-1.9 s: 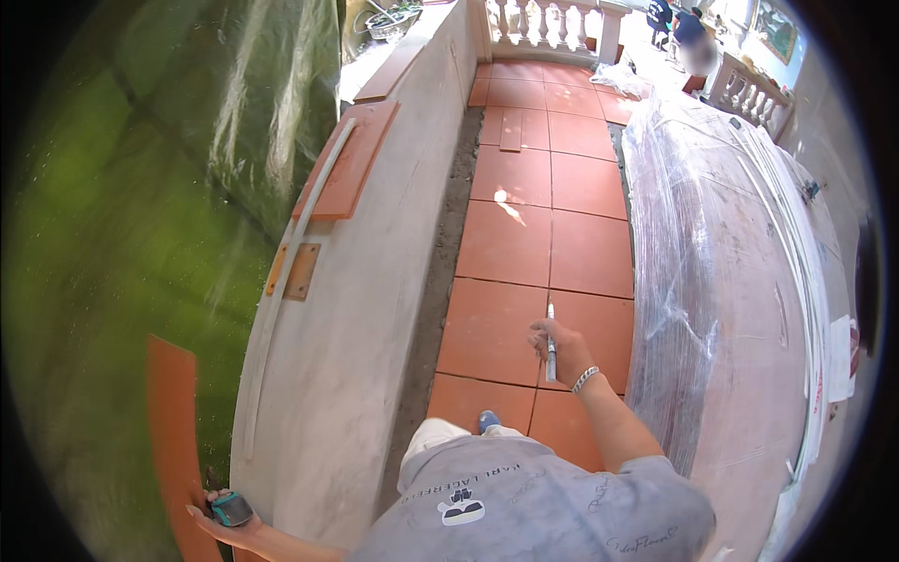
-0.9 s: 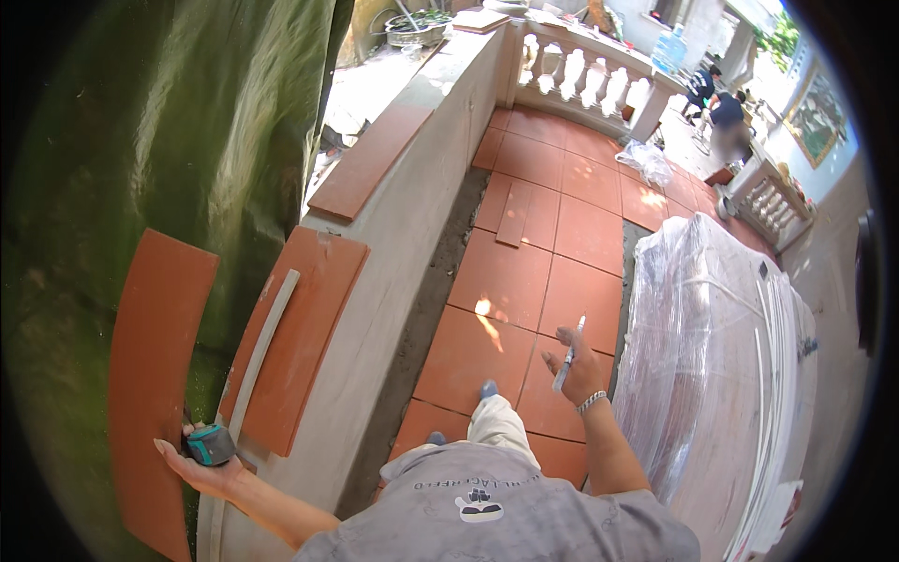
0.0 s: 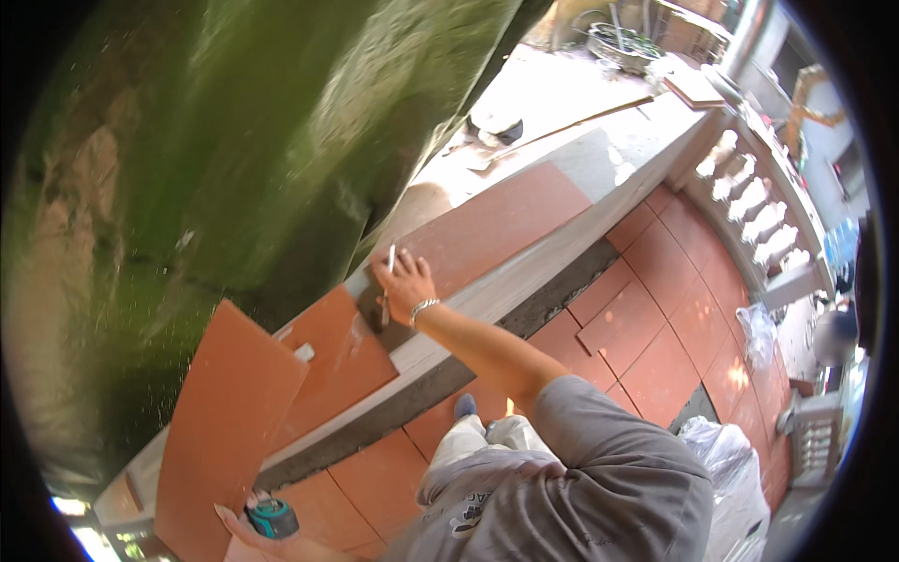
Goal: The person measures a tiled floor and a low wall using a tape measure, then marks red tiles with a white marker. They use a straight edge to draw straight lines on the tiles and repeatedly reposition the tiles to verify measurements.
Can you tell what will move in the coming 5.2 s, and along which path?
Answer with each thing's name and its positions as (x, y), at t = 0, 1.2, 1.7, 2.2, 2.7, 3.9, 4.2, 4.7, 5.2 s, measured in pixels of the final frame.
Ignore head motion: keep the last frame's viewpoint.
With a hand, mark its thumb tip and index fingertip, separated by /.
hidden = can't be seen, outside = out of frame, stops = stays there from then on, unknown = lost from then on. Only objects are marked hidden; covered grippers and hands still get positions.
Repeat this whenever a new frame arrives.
long red tile: (225, 429) (416, 270) (454, 238) (459, 238) (458, 239) (466, 240) stops
long red tile: (485, 229) (612, 146) stops
teal tape measure: (272, 518) (481, 322) (514, 270) (522, 271) (526, 273) (533, 272) stops
white marker: (389, 275) (571, 175) (580, 168) (579, 168) (575, 168) (577, 173) (577, 172) (576, 178) (576, 186)
left hand: (222, 508)/(223, 480) (445, 282)/(445, 281) (489, 233)/(487, 239) (501, 233)/(498, 239) (507, 234)/(502, 239) (510, 233)/(507, 241) stops
right hand: (381, 299)/(378, 265) (563, 181)/(562, 164) (572, 169)/(572, 152) (570, 169)/(571, 152) (569, 190)/(560, 158) (589, 206)/(557, 165) (589, 206)/(558, 165) (588, 205)/(559, 174) (581, 204)/(561, 185)

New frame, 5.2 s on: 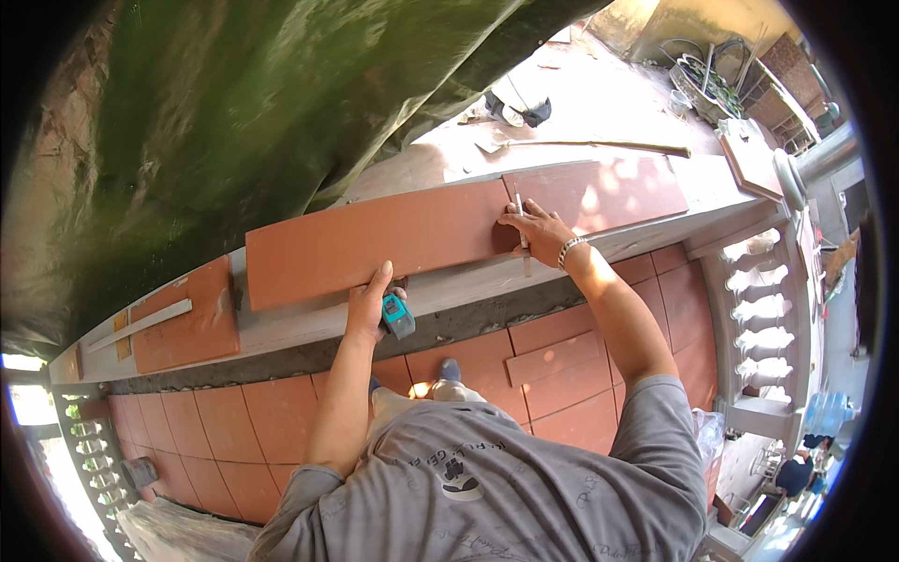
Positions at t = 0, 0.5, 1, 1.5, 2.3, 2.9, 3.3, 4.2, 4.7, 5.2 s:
long red tile: (379, 240) (385, 243) (390, 245) (391, 242) (391, 242) (393, 250) (395, 256) stops
teal tape measure: (398, 315) (397, 322) (393, 329) (369, 310) (268, 351) stops
white marker: (521, 228) (526, 227) (532, 225) (523, 224) (543, 224) (542, 237) stops
left hand: (388, 263)/(392, 268) (390, 270)/(401, 281) (382, 269)/(400, 276) (351, 241)/(374, 250) (285, 313)/(253, 287) (288, 324)/(263, 288) stops
right hand: (517, 252)/(503, 220) (521, 251)/(505, 218) (526, 248)/(511, 218) (516, 256)/(508, 216) (533, 257)/(525, 219) (533, 261)/(522, 224) stops

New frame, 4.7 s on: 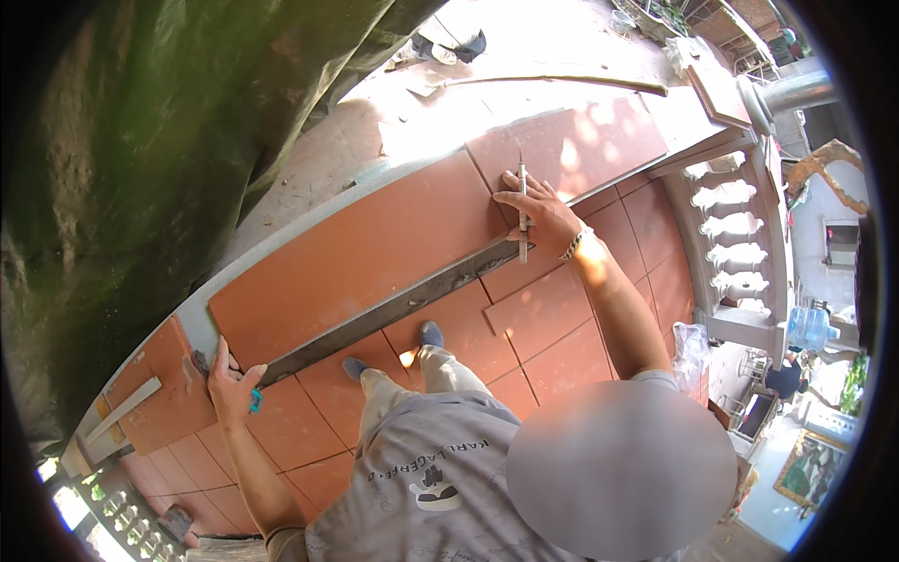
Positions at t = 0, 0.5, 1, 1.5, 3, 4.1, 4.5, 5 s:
teal tape measure: (254, 400) (255, 402) (254, 401) (259, 403) (255, 404) (252, 404) (250, 408) (166, 464)
white marker: (523, 209) (522, 207) (521, 209) (518, 203) (513, 197) (524, 194) (528, 186) (295, 284)
left hand: (260, 370)/(223, 335) (260, 369)/(224, 335) (258, 369)/(222, 334) (255, 364)/(221, 330) (245, 347)/(218, 328) (242, 345)/(230, 333) (239, 342)/(233, 334) (135, 419)/(148, 412)
right hand: (516, 238)/(498, 197) (515, 234)/(499, 194) (512, 234)/(498, 195) (509, 226)/(495, 188) (502, 224)/(490, 186) (512, 220)/(500, 184) (523, 206)/(507, 174) (411, 238)/(394, 193)

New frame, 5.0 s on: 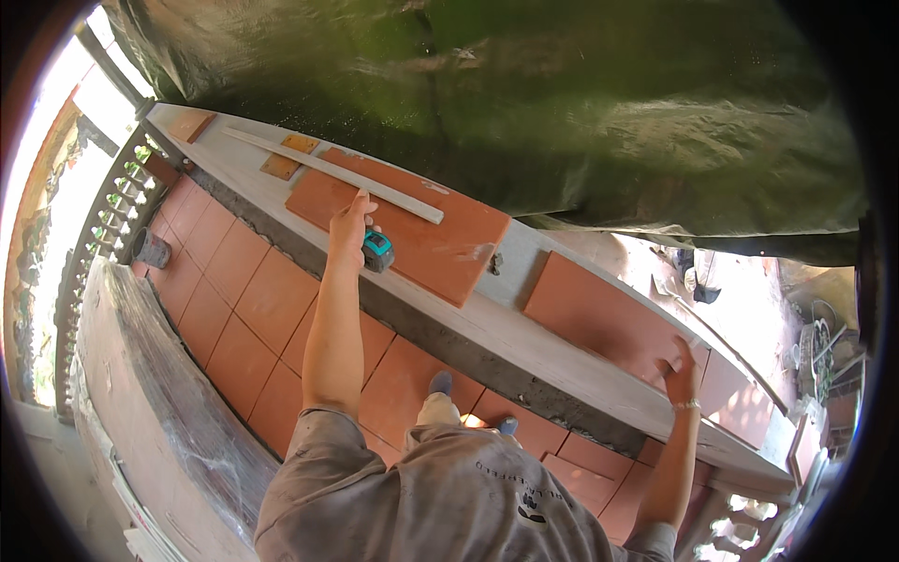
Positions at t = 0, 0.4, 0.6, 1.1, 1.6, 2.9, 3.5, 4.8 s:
teal tape measure: (377, 250) (380, 226) stops
white marker: (584, 310) (434, 213) (425, 210) (612, 299) (708, 500) (776, 420) (768, 428) (770, 429)
long metal straight edge: (332, 169) (331, 168) (333, 169) (510, 188) (621, 370) (735, 397) (718, 392) (723, 373)
left hand: (370, 194)/(378, 209) (363, 190)/(362, 191) (364, 194)/(363, 196) (367, 182)/(369, 178) (520, 217)/(533, 213) (683, 352)/(676, 356) (672, 343)/(660, 344) (685, 355)/(673, 367)
right hand: (654, 363)/(673, 334) (429, 218)/(428, 209) (424, 215)/(423, 200) (602, 304)/(606, 274) (693, 498)/(712, 482) (774, 416)/(779, 413) (763, 431)/(769, 416) (765, 432)/(768, 418)

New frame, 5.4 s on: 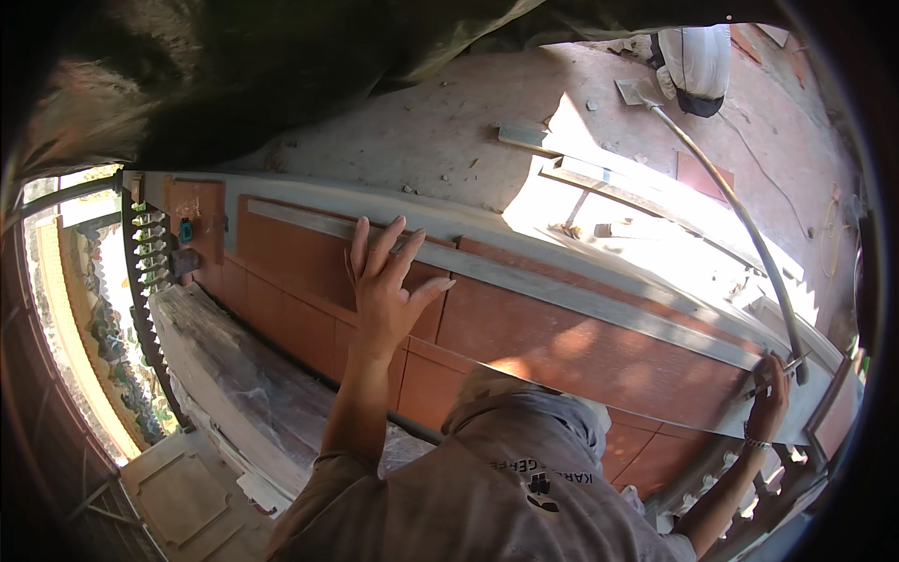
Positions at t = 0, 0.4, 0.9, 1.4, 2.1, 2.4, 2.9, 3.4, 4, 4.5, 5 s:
white marker: (773, 379) (775, 376) (776, 376) (777, 376) (777, 373) (778, 373) (773, 378) (772, 400) (679, 327) (657, 323) (659, 323)
left hand: (439, 272)/(413, 234) (418, 271)/(412, 237) (420, 273)/(414, 240) (418, 272)/(413, 238) (420, 270)/(415, 236) (420, 270)/(413, 236) (420, 270)/(412, 236) (469, 317)/(463, 276) (447, 283)/(438, 250) (444, 278)/(434, 248) (467, 308)/(458, 275)
right hand: (762, 379)/(770, 357) (763, 379)/(771, 357) (764, 379)/(772, 356) (764, 379)/(772, 356) (765, 378)/(772, 355) (763, 378)/(772, 355) (762, 378)/(771, 355) (770, 375)/(786, 346) (654, 322)/(667, 285) (641, 315)/(648, 292) (643, 316)/(651, 291)

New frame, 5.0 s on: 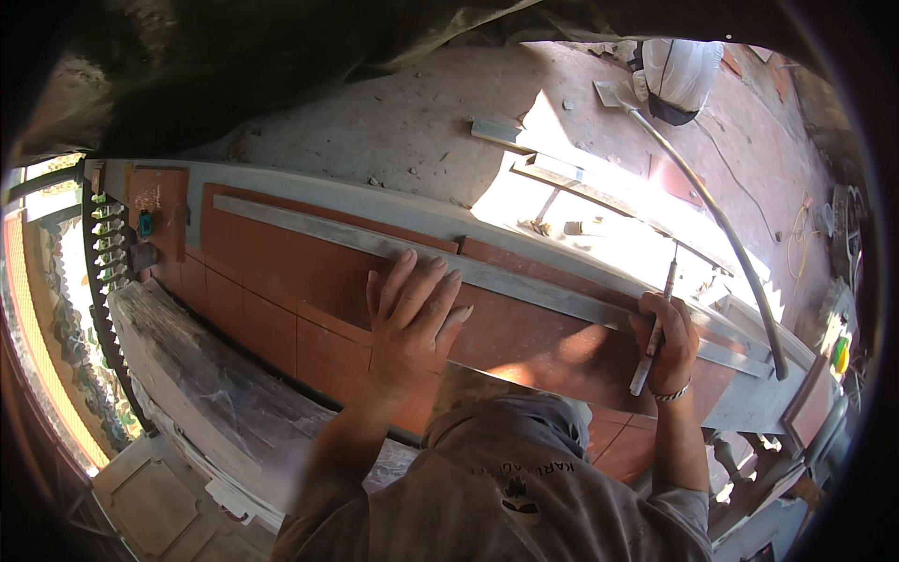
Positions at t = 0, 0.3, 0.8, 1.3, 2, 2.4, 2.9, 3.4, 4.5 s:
white marker: (656, 326) (671, 322) (538, 263) (559, 283) (644, 322) (718, 344) (763, 362) (774, 368) (731, 356)
long metal straight edge: (494, 278) (491, 278) (481, 272) (482, 274) (500, 288) (539, 299) (558, 308) stops
left hand: (462, 312)/(455, 277) (487, 331)/(477, 289) (491, 330)/(480, 293) (492, 329)/(480, 289) (488, 336)/(478, 299) (475, 325)/(462, 285) (460, 319)/(453, 279) stops
right hand: (639, 319)/(650, 295) (642, 312)/(647, 279) (491, 264)/(494, 254) (513, 272)/(515, 268) (611, 315)/(609, 307) (688, 341)/(692, 331) (741, 358)/(741, 354) (758, 366)/(757, 361) (708, 353)/(711, 343)

